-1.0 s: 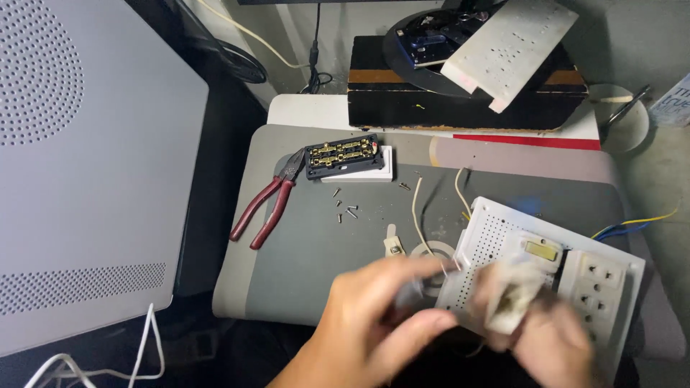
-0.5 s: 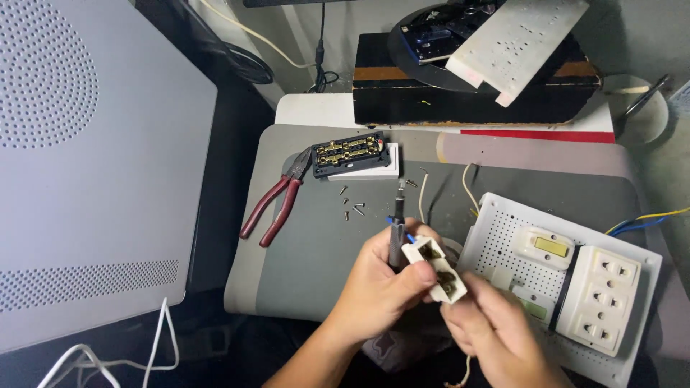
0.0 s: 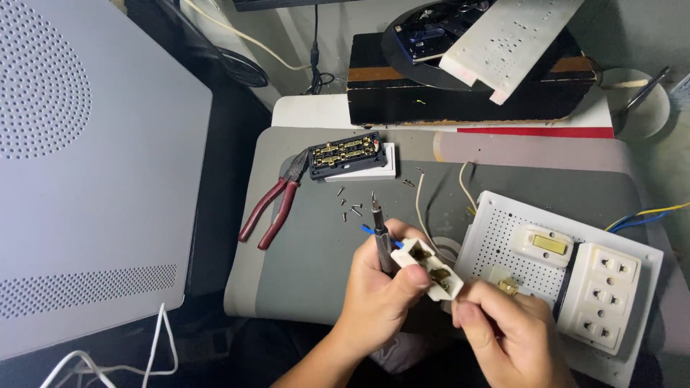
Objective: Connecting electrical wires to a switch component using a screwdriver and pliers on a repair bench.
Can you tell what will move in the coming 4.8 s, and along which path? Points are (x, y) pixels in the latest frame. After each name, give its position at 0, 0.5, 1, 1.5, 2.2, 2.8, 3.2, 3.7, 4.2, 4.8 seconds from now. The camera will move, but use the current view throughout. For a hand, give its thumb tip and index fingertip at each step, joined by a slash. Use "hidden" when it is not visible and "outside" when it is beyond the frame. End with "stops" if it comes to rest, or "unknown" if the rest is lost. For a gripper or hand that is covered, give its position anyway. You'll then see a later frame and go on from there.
white switch component with attached wires: (428, 269) (431, 268) (435, 267) (436, 280) (434, 312) (471, 300) (539, 279) (535, 285) (540, 274) (560, 278)
dark grey screwdriver: (382, 237) (388, 231) (394, 227) (388, 250) (385, 275) (440, 264) (468, 310) (471, 318) (472, 305) (474, 303)
left hand: (422, 271)/(424, 255) (417, 258)/(429, 254) (419, 247)/(428, 265) (429, 278)/(433, 265) (423, 328)/(440, 295) (424, 286)/(443, 271) (454, 315)/(445, 300) (453, 315)/(455, 312) (467, 318)/(450, 295) (465, 318)/(468, 294)
right hand: (464, 304)/(459, 324) (461, 306)/(453, 307) (464, 309)/(451, 305) (466, 312)/(464, 321) (477, 328)/(427, 325) (495, 304)/(449, 329) (560, 280)/(503, 296) (550, 300)/(498, 285) (545, 293)/(515, 262) (564, 296)/(537, 262)

